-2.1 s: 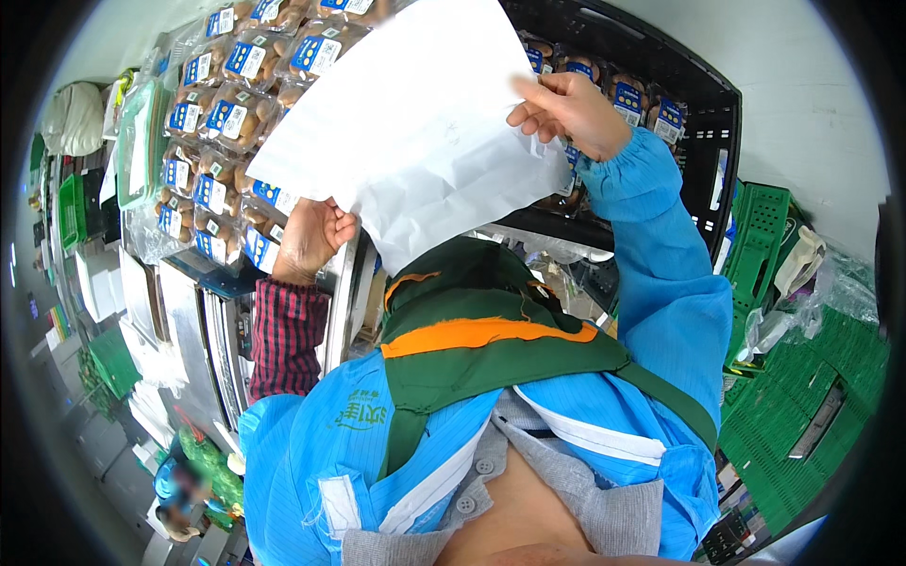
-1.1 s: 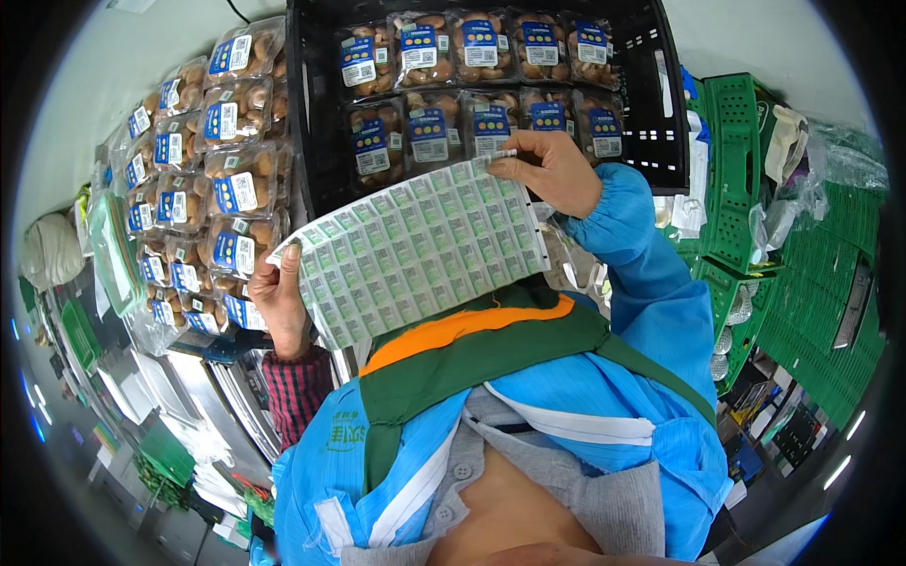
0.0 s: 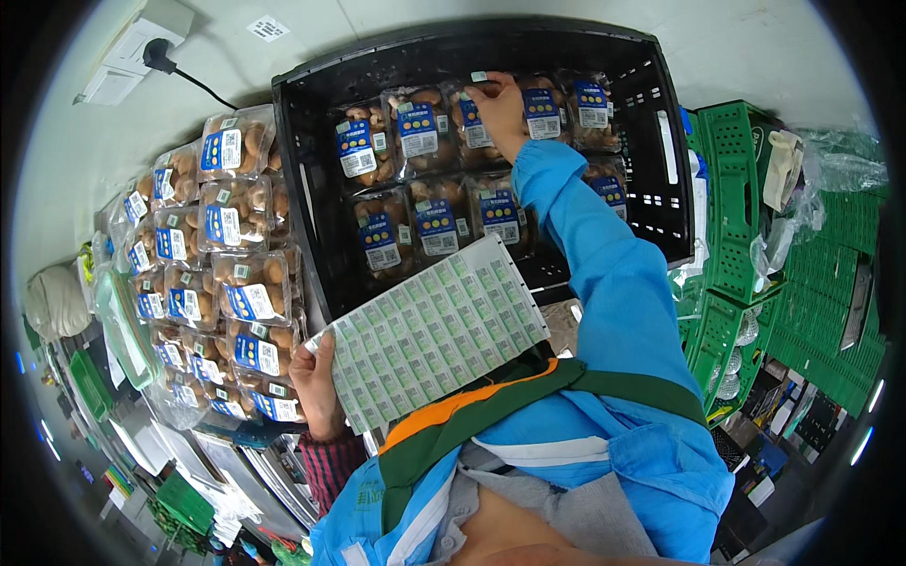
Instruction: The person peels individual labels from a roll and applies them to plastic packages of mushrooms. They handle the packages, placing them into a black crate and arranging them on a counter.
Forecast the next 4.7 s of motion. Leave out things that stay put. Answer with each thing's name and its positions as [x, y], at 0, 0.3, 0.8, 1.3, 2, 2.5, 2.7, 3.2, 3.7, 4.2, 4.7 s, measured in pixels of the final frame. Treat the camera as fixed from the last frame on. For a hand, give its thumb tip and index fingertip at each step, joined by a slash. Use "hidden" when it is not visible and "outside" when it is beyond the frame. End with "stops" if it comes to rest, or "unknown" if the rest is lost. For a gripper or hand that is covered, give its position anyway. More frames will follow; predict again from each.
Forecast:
sheet of green labels: [432, 334] [428, 329] [449, 322] [465, 330] [488, 336] [486, 336] [491, 337] [502, 337] [504, 342] [506, 354] [499, 337]
small green label: [478, 76] [493, 73] [544, 93] [532, 94] stops
small green label: hidden hidden hidden hidden hidden hidden hidden [595, 199] [597, 180] stops
small green label: hidden hidden hidden hidden hidden hidden hidden hidden hidden [528, 293] [550, 210]
left hand: [325, 337]/[335, 338] [322, 331]/[331, 331] [335, 320]/[343, 320] [353, 314]/[360, 316] [378, 315]/[386, 317] [376, 320]/[383, 322] [379, 316]/[386, 318] [392, 317]/[399, 319] [395, 324]/[400, 327] [400, 323]/[405, 324] [391, 323]/[399, 325]
right hand: [468, 92]/[485, 78] [491, 85]/[503, 75] [527, 88]/[536, 87] [508, 247]/[494, 231] [563, 190]/[561, 185] [555, 182]/[560, 172] [566, 238]/[561, 214] [599, 203]/[597, 197] [600, 176]/[607, 170] [543, 295]/[526, 283] [564, 207]/[560, 202]

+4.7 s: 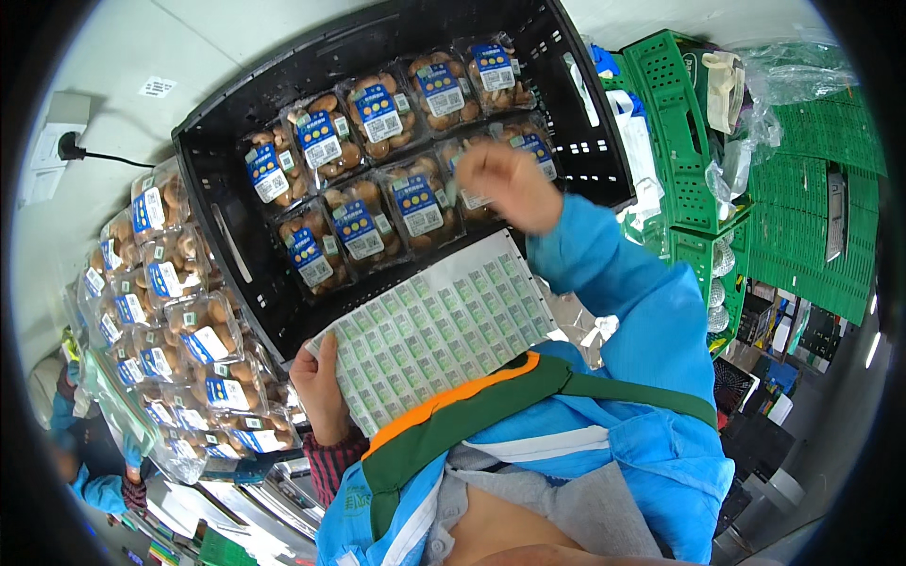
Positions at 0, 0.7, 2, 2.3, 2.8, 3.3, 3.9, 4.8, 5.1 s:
sheet of green labels: [439, 328] [428, 324] [443, 425] [401, 473] [348, 487] [336, 494] [316, 482] [297, 455] [290, 452]
small green label: [453, 187] [492, 49] hidden hidden hidden hidden hidden hidden hidden
small green label: hidden hidden hidden [358, 460] [238, 460] [239, 443] stops
small green label: hidden hidden hidden hidden hidden [213, 408] [212, 378] [210, 401] [210, 401]
small green label: hidden hidden hidden hidden hidden hidden hidden [187, 414] [191, 352]
left hand: [328, 337]/[337, 337] [325, 346]/[331, 344] [378, 488]/[380, 485] [359, 499]/[363, 495] [328, 518]/[329, 511] [319, 519]/[320, 513] [306, 511]/[307, 505] [267, 476]/[275, 471] [262, 474]/[269, 470]
right hand: [468, 180]/[462, 176] [486, 50]/[495, 46] [402, 374]/[387, 361] [361, 455]/[349, 458] [255, 461]/[239, 450] [225, 407]/[210, 399] [210, 374]/[206, 359] [204, 398]/[200, 392] [195, 337]/[179, 323]

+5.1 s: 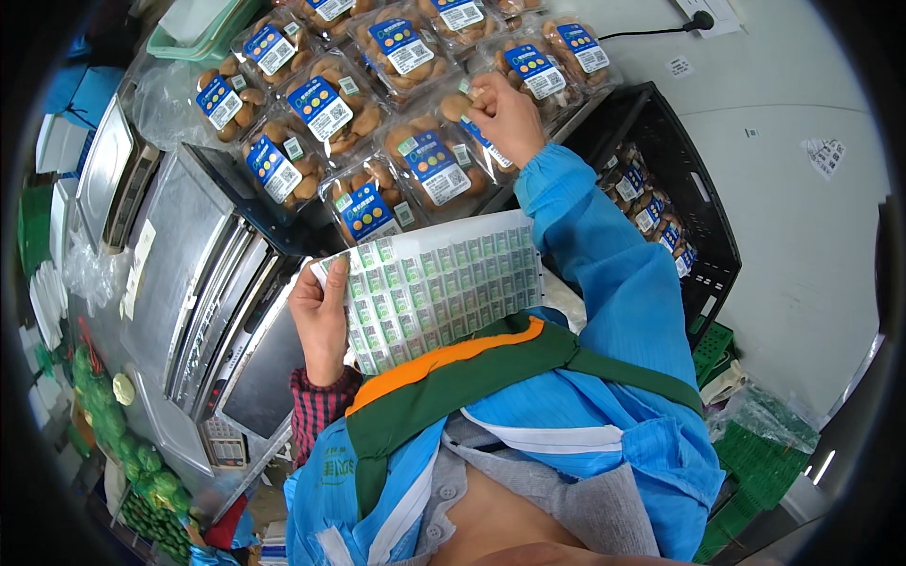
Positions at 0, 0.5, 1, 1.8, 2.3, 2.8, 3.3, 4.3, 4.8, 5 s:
sheet of green labels: [439, 289] [449, 268] [446, 270] [448, 264] [455, 228] [461, 203] [447, 186] [408, 236] [434, 207] [439, 207]
left hand: [340, 261]/[347, 267] [347, 242]/[354, 250] [357, 237]/[363, 241] [362, 223]/[372, 228] [342, 206]/[353, 215] [347, 208]/[353, 209] [330, 189]/[354, 206] [325, 202]/[354, 205] stops
right hand: [469, 111]/[478, 87] [524, 47]/[530, 51] [444, 155]/[428, 139] [478, 154]/[478, 142] [562, 28]/[574, 15] outside outside [368, 194]/[361, 182] outside outside

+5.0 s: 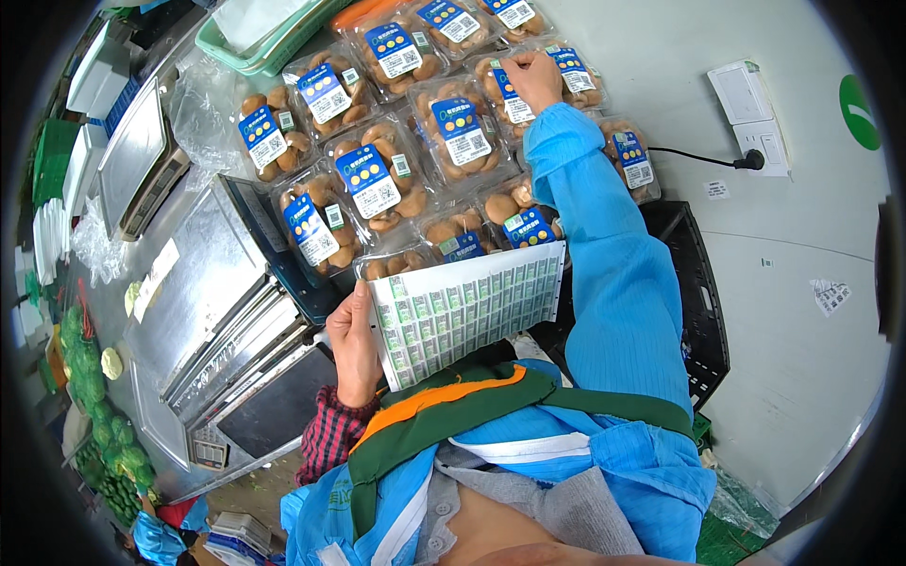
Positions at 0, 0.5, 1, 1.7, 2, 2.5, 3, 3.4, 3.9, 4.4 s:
sheet of green labels: [467, 310] [459, 304] [447, 344] [449, 328] [439, 331] [366, 309] [361, 328] [345, 365] [346, 362] [347, 345]
small green label: hidden hidden [395, 308] [444, 100] [440, 107] [435, 111] [427, 117] stops
left hand: [359, 290]/[384, 289] [392, 318]/[350, 284] [406, 339]/[407, 313] [388, 342]/[386, 312] [374, 339]/[370, 308] [290, 354]/[271, 319] [292, 371]/[275, 350] [257, 387]/[252, 380] [251, 378]/[250, 374] [255, 364]/[258, 357]
right hand: [502, 64]/[509, 67] [483, 76]/[484, 66] [414, 300]/[397, 288] [446, 94]/[451, 93] [441, 94]/[457, 84] [443, 220]/[445, 212] [443, 260]/[415, 232] [428, 290]/[411, 270] [398, 277]/[393, 262] [379, 267]/[373, 256]

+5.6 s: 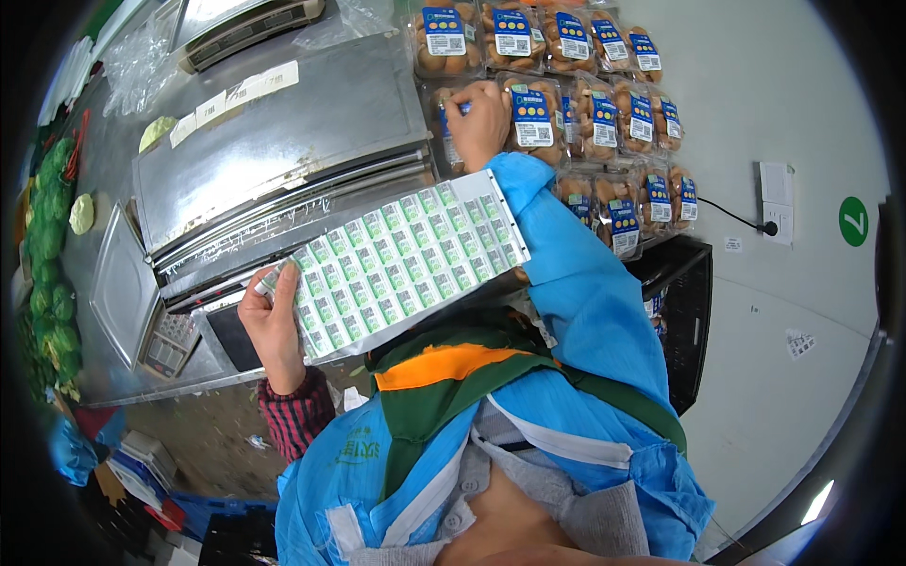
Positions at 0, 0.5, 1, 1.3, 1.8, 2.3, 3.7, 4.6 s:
sheet of green labels: [405, 262] [411, 262] [413, 243] [414, 239] [432, 235] [447, 234] [506, 218] [515, 219]
small green label: hidden [448, 189] [464, 18] outside [434, 8] stops
small green label: hidden hidden hidden hidden hidden hidden [575, 2] [594, 27]
left hand: [287, 265]/[289, 266] [300, 257]/[302, 256] [296, 249]/[300, 250] [293, 251]/[298, 257] [310, 237]/[315, 244] [321, 234]/[318, 233] [396, 200]/[398, 204] [415, 194]/[418, 203]
right hand: [449, 99]/[460, 103] [462, 197]/[452, 179] [473, 19]/[474, 9] [427, 3]/outside [512, 1]/[513, 9] [504, 6]/[512, 4] [563, 11]/[578, 6] [590, 21]/[596, 23]

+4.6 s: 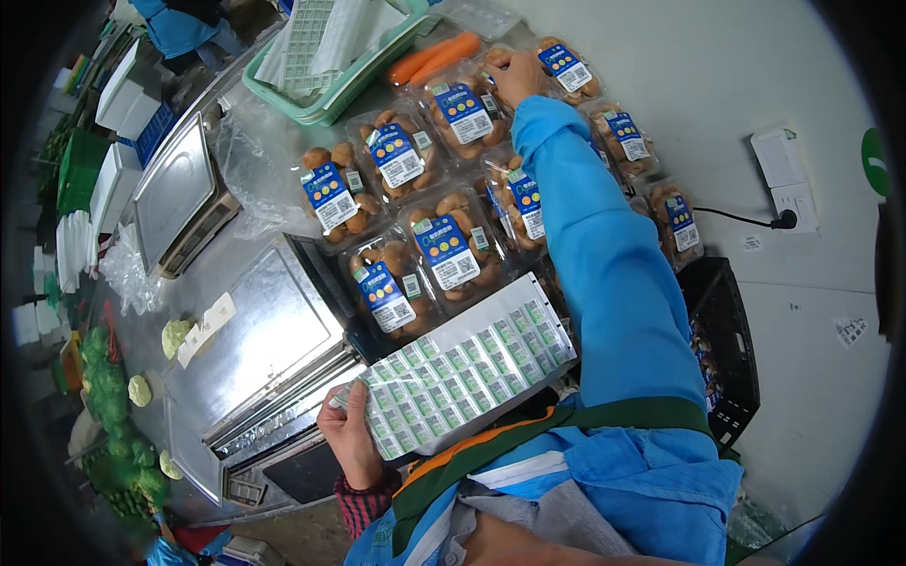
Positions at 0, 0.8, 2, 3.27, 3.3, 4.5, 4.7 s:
sheet of green labels: [460, 368] [483, 376] [532, 322] [522, 322] [522, 320] [534, 477] [549, 487]
small green label: [498, 68] hidden [477, 75] hidden hidden hidden hidden
left hand: [356, 386]/[363, 390] [380, 377]/[383, 378] [438, 335]/[441, 338] [428, 345]/[430, 347] [429, 345]/[431, 346] [482, 434]/[484, 433] [508, 450]/[512, 447]
right hand: [488, 65]/[498, 62] [496, 326]/[469, 305] [543, 47]/[545, 47] [497, 81]/[481, 70] [498, 82]/[481, 71] [586, 481]/[584, 462] [595, 488]/[595, 474]

